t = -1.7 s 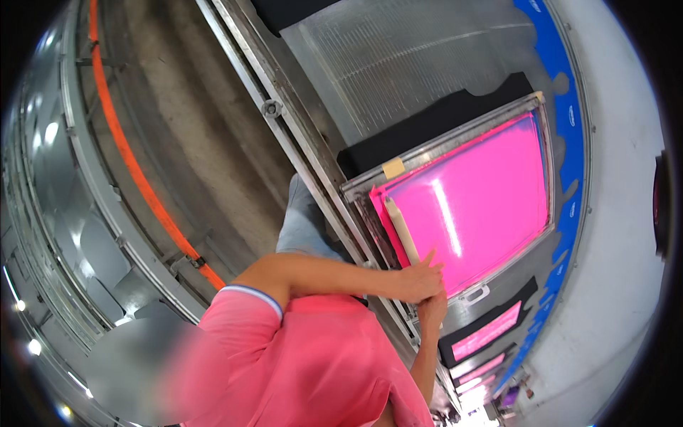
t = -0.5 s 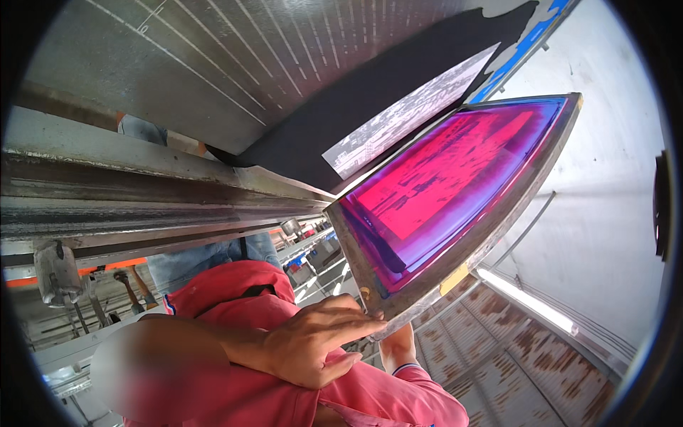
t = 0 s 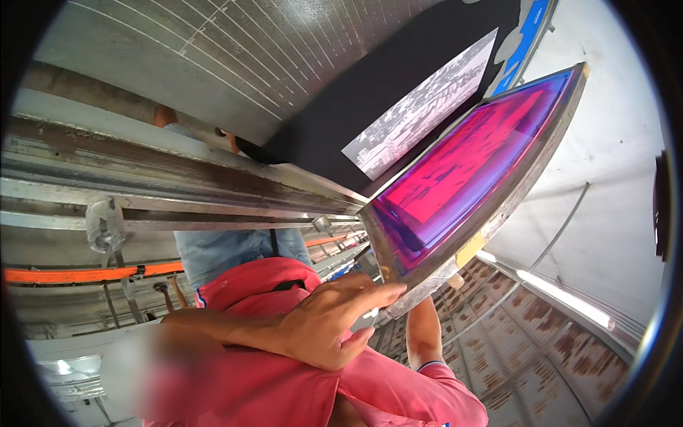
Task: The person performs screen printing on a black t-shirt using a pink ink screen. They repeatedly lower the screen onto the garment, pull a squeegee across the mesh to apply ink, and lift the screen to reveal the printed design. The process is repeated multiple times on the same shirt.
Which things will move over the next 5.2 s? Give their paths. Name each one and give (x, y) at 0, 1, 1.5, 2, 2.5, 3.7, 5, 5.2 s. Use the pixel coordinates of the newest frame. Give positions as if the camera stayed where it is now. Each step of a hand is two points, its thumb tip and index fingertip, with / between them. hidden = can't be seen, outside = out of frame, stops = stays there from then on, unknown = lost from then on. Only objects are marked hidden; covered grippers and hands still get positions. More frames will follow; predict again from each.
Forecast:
metal screen printing frame with pink ink: (475, 171) (423, 114) (413, 112) (421, 109) (421, 109) (426, 110) (420, 99) (421, 97)
wooden squeegee: (456, 281) (342, 187) (336, 184) (336, 180) (341, 177) (347, 175) stops
left hand: (365, 328)/(400, 281) (275, 196)/(278, 174) (259, 146)/(235, 126) (339, 127)/(322, 92) (396, 73)/(359, 45) (329, 154)/(282, 142) (381, 149)/(360, 99) (372, 153)/(339, 109)
right hand: (399, 245)/(399, 238) (364, 209)/(370, 198) (347, 200)/(351, 190) (351, 204)/(356, 191) (359, 201)/(365, 191) (365, 203)/(371, 194) stops

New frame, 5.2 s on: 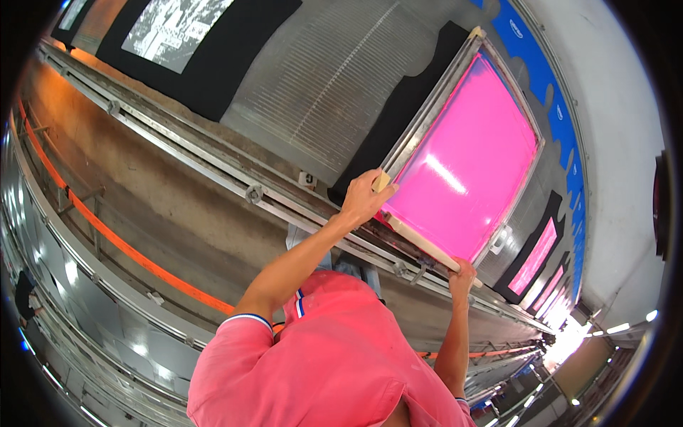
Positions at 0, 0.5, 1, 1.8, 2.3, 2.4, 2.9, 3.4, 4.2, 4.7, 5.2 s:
metal screen printing frame with pink ink: (470, 162) (466, 162) (463, 176) (490, 178) (483, 177) (481, 175) (455, 163) (447, 156) stops
wooden squeegee: (432, 249) (425, 243) (422, 245) (427, 248) (438, 259) (440, 258) (416, 243) (414, 234) (464, 167) (505, 91) (479, 139)
left hand: (397, 188)/(381, 173) (396, 200)/(392, 184) (414, 245)/(416, 234) (417, 245)/(417, 240) (426, 259)/(429, 254) (428, 258)/(430, 253) (404, 239)/(407, 235) (400, 233)/(404, 227) (452, 158)/(454, 158) (477, 55)/(475, 53) (442, 97)/(451, 94)
right hand: (451, 270)/(454, 258) (446, 262)/(449, 255) (483, 246)/(486, 238) (511, 212)/(505, 210) (523, 230)/(520, 227) (520, 227)/(518, 224) (503, 210)/(499, 210) (498, 205)/(495, 202) (511, 197)/(507, 190) (529, 133)/(527, 125) (507, 177)/(505, 164)

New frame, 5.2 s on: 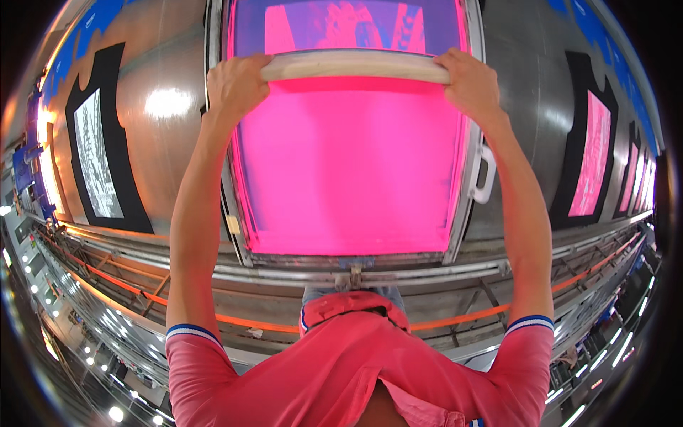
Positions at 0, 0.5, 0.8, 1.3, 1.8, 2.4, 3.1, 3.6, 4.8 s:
wooden squeegee: (352, 67) (369, 226) (341, 236) (354, 175) outside (345, 103) (346, 229) (350, 226) (355, 203)
left hand: (254, 76)/(269, 57) (288, 231)/(290, 217) (262, 239)/(268, 222) (261, 178)/(269, 164) outside (262, 114)/(268, 92) (281, 233)/(286, 215) (317, 232)/(318, 219) (334, 214)/(337, 199)
right hand: (453, 79)/(439, 61) (432, 237)/(432, 224) (400, 241)/(402, 228) (432, 190)/(422, 175) outside (455, 116)/(437, 93) (421, 235)/(415, 212) (539, 244)/(544, 240) (485, 133)/(492, 123)

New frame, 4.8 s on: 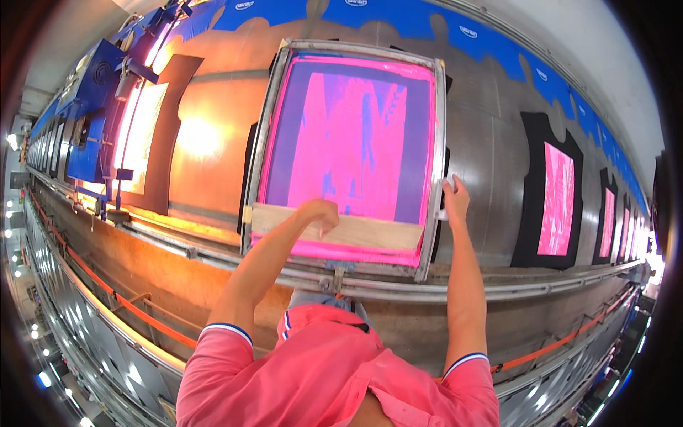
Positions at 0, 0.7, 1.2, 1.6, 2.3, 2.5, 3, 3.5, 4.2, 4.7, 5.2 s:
metal screen printing frame with pink ink: (350, 155) (351, 136) (350, 128) (339, 139) (346, 160) (398, 188) (515, 234) (441, 360) (132, 337) (79, 294) (58, 205)
wooden squeegee: (336, 230) (355, 102) (362, 67) (337, 169) (334, 248) (429, 231) (532, 264) (293, 402) (153, 405) (95, 367) (46, 268)
left hand: (319, 234)/(322, 226) (328, 108)/(331, 99) (347, 70)/(356, 62) (327, 171)/(334, 156) (311, 266)/(322, 245) (425, 265)/(406, 242) (528, 286)/(487, 281) (316, 423)/(285, 380) (155, 416)/(158, 407) (95, 378)/(101, 371) (43, 273)/(47, 269)
right hand: (445, 182)/(453, 177) (456, 188)/(450, 185) (457, 187)/(452, 185) (458, 176)/(453, 185) (469, 189)/(466, 186) (515, 228)/(512, 224) (550, 278)/(545, 264) (537, 289)/(534, 282) (165, 327)/(163, 322) (72, 258)/(74, 253) (61, 182)/(64, 176)

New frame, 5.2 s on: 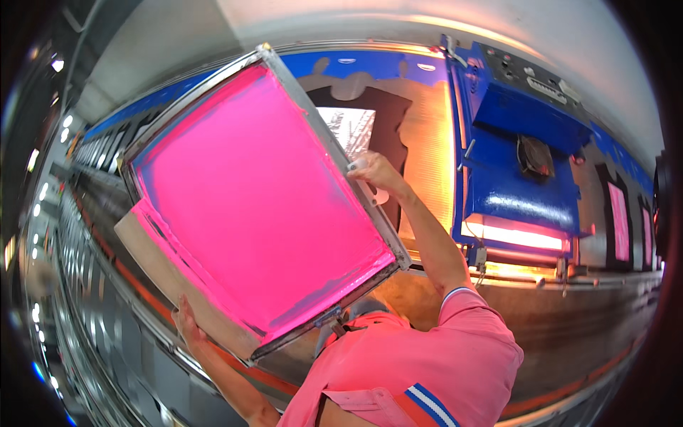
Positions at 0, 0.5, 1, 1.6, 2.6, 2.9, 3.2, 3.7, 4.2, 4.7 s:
metal screen printing frame with pink ink: (256, 205) (321, 159) (333, 166) (326, 172) (333, 168) stops
wooden squeegee: (187, 286) (245, 159) (263, 171) (290, 163) (300, 232) (291, 228) (285, 233) (272, 237) stops
left hand: (181, 292)/(185, 287) (238, 155)/(243, 160) (254, 167)/(257, 171) (280, 180)/(282, 177) (291, 229)/(299, 225) (285, 226)/(291, 221) (276, 232)/(283, 223) (264, 237)/(271, 226) stops
right hand: (351, 171)/(353, 167) (401, 145)/(402, 151) (406, 175)/(407, 180) (399, 179)/(403, 185) (386, 182)/(384, 182) (413, 202)/(421, 197) (429, 228)/(439, 219) stops

